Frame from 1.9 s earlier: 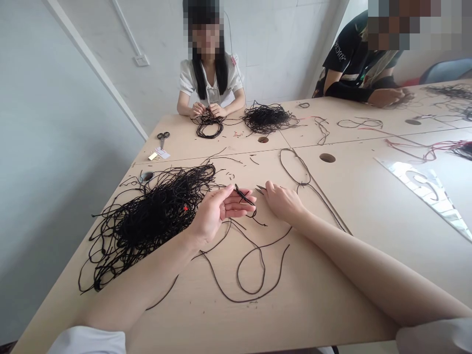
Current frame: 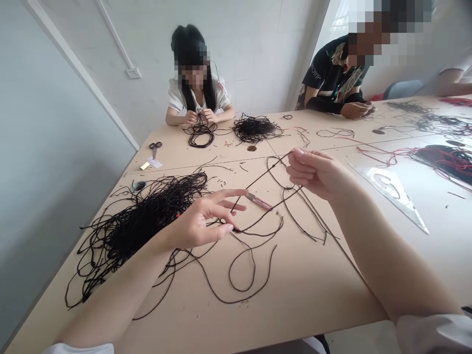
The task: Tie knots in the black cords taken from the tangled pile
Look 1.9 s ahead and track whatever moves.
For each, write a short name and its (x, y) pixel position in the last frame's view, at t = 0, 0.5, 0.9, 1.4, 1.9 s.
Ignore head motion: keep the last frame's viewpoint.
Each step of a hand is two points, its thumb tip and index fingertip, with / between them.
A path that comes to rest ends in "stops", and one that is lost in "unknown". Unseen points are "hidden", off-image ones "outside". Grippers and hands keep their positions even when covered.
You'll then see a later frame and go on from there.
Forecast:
knotted black cord loop: (262, 197) (267, 193) (264, 165) (271, 148) (273, 154)
left hand: (232, 229)/(243, 234) (244, 215)/(244, 194) (269, 194)/(267, 182) (271, 184)/(272, 174) (268, 185)/(278, 182)
right hand: (293, 151)/(292, 163) (310, 137)/(294, 141) (279, 92)/(261, 105) (310, 18)/(292, 54) (312, 54)/(300, 75)

